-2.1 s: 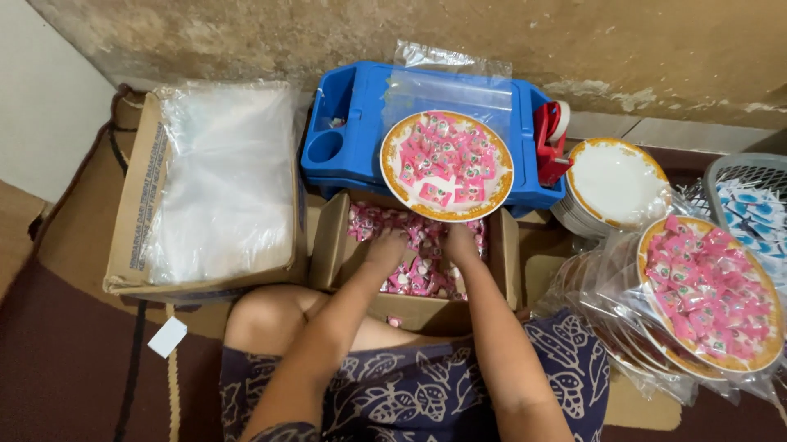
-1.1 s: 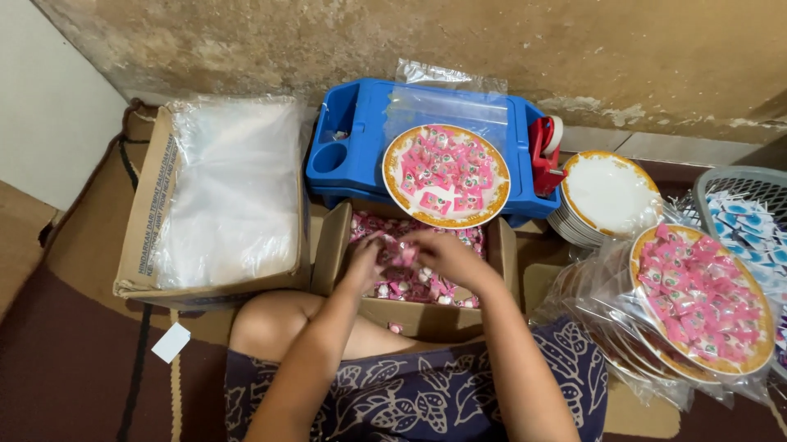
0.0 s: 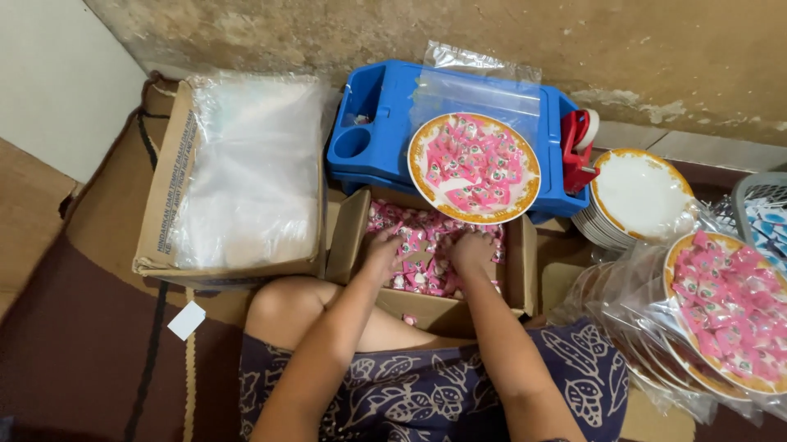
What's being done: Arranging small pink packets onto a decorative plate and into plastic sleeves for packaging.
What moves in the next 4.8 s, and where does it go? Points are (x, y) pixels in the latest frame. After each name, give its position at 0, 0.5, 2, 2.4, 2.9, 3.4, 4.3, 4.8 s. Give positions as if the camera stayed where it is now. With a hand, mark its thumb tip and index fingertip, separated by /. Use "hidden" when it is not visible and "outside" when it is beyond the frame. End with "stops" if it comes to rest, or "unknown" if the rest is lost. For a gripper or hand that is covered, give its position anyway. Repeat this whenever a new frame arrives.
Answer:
handful of pink packets: (401, 241) (399, 238) (470, 183) hidden hidden hidden hidden hidden
handful of pink packets: hidden hidden hidden hidden hidden (427, 245) (401, 244) (408, 242)
left hand: (404, 237)/(397, 227) (402, 234)/(396, 226) (469, 196)/(478, 168) (491, 222)/(482, 187) (403, 233)/(403, 223) (426, 256)/(432, 246) (400, 241)/(398, 230) (406, 245)/(398, 235)
right hand: (445, 239)/(469, 238) (438, 245)/(442, 241) (430, 262)/(427, 249) (431, 254)/(431, 243) (457, 231)/(465, 222) (460, 228)/(464, 223) (417, 266)/(407, 256) (476, 201)/(468, 191)

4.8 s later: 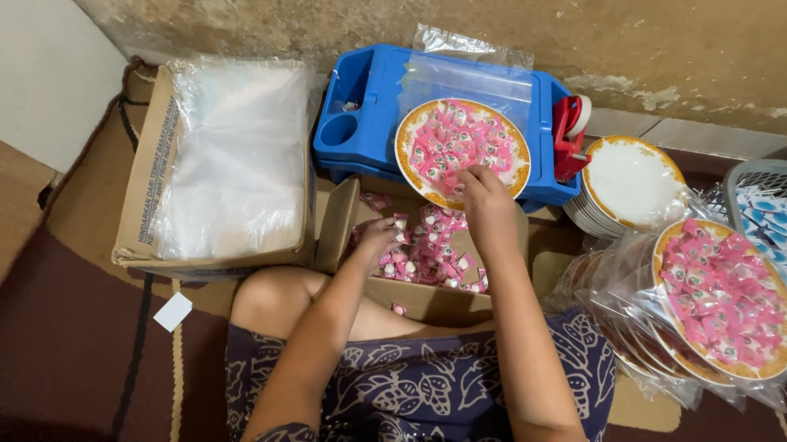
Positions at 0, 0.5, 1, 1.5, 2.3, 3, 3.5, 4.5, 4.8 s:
handful of pink packets: (400, 228) (386, 216) (393, 217) (393, 219) (467, 169) hidden hidden hidden hidden
handful of pink packets: hidden hidden hidden hidden hidden hidden (375, 199) (387, 221) (384, 217)
left hand: (398, 231)/(390, 221) (387, 215)/(379, 206) (391, 216)/(384, 207) (391, 217)/(383, 208) (461, 172)/(480, 160) (500, 193)/(504, 161) (384, 225)/(389, 204) (392, 212)/(390, 207) (380, 226)/(383, 203)
right hand: (467, 185)/(459, 175) (558, 210)/(560, 210) (467, 216)/(463, 207) (428, 225)/(436, 223) (412, 234)/(412, 228) (419, 225)/(421, 223) (436, 216)/(442, 201) (436, 217)/(443, 203) (435, 220)/(436, 206)

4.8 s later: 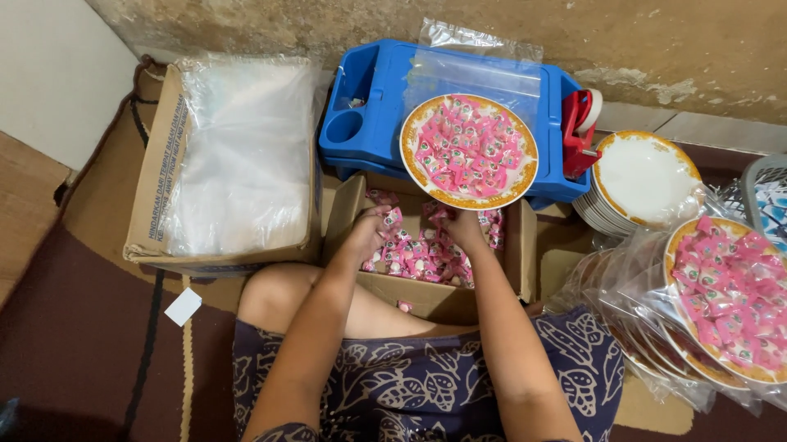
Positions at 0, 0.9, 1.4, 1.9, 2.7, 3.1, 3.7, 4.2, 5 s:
handful of pink packets: (389, 219) (393, 219) (386, 216) (388, 214) (453, 245) (491, 166) (491, 141) hidden hidden
left hand: (384, 228)/(387, 205) (389, 215)/(391, 203) (380, 209)/(384, 198) (382, 209)/(387, 197) (442, 244)/(460, 229) (499, 180)/(505, 168) (481, 153)/(500, 138) (519, 208)/(504, 174) (423, 257)/(429, 244)
right hand: (439, 222)/(440, 208) (442, 198)/(440, 182) (413, 260)/(410, 253) (431, 238)/(434, 229) (435, 242)/(436, 236) (429, 239)/(429, 229) (431, 237)/(430, 228) (426, 230)/(431, 227) (469, 207)/(473, 204)

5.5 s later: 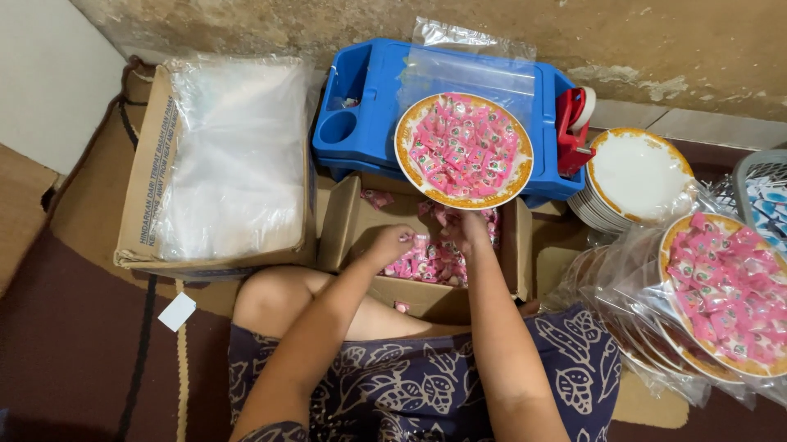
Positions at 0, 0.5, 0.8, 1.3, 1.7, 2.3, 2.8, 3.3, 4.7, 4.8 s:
handful of pink packets: (407, 239) (392, 223) (389, 222) (394, 217) (389, 213) (377, 209) (380, 211) (390, 211) (461, 223) (460, 183)
few pink packets: hidden (433, 214) (424, 208) (420, 204) (487, 171) hidden hidden hidden hidden hidden
left hand: (415, 245)/(416, 236) (389, 218)/(387, 214) (385, 218)/(384, 216) (398, 222)/(398, 216) (388, 210)/(389, 199) (371, 202)/(372, 194) (375, 205)/(375, 196) (387, 205)/(387, 198) (469, 230)/(473, 211) (461, 193)/(475, 181)
right hand: (451, 202)/(459, 201) (443, 206)/(448, 200) (427, 215)/(428, 202) (428, 212)/(421, 187) (484, 181)/(482, 164) (575, 202)/(559, 223) (443, 264)/(440, 253) (418, 259)/(425, 242) (456, 238)/(451, 222) (454, 235)/(451, 222)

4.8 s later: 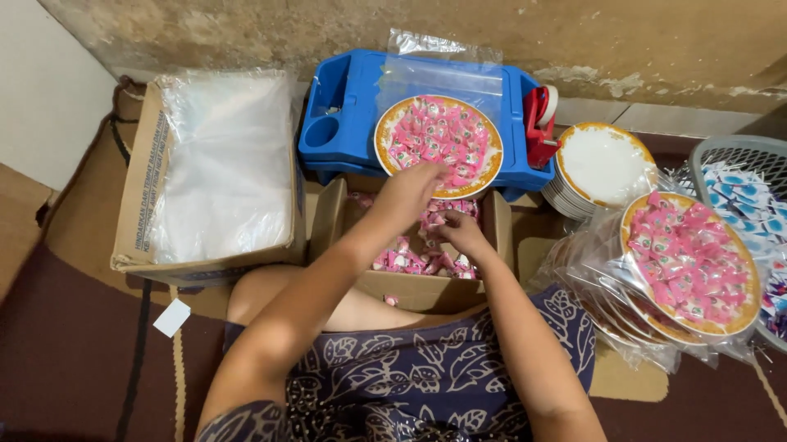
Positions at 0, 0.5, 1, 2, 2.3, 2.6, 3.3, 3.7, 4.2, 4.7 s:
few pink packets: hidden hidden hidden (444, 222) (443, 221) (440, 223) (456, 205) (458, 173) hidden hidden
left hand: (439, 184)/(450, 173) (466, 199)/(458, 166) (458, 206)/(445, 166) (374, 253)/(379, 249) (376, 231)/(380, 226) (383, 245)/(382, 238) (393, 236)/(388, 230) (387, 233)/(383, 225) (381, 224)/(379, 222) (379, 228)/(375, 218)
right hand: (436, 229)/(433, 217) (437, 227)/(433, 216) (442, 224)/(436, 213) (444, 224)/(442, 211) (448, 225)/(447, 212) (444, 226)/(444, 211) (459, 211)/(461, 193) (453, 177)/(453, 167) (521, 175)/(520, 166) (431, 271)/(425, 249)

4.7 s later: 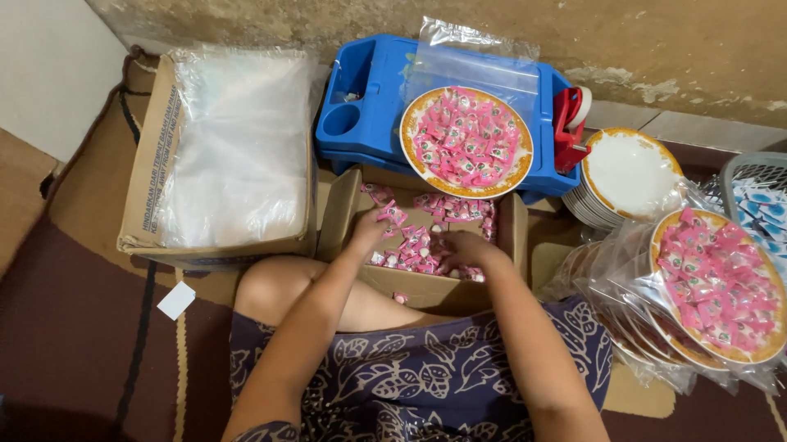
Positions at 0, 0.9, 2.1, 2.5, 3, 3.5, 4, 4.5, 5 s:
handful of pink packets: (391, 215) (399, 220) (413, 239) (446, 149) hidden hidden hidden hidden hidden
left hand: (391, 219)/(387, 208) (400, 222)/(395, 211) (414, 248)/(419, 233) (457, 163)/(459, 144) (472, 185)/(469, 150) (413, 200)/(420, 191) (420, 245)/(425, 229) (410, 234)/(410, 226) (414, 242)/(422, 227)
right hand: (442, 267)/(437, 244) (458, 234)/(447, 215) (452, 244)/(445, 232) (450, 243)/(450, 233) (455, 238)/(454, 232) stops

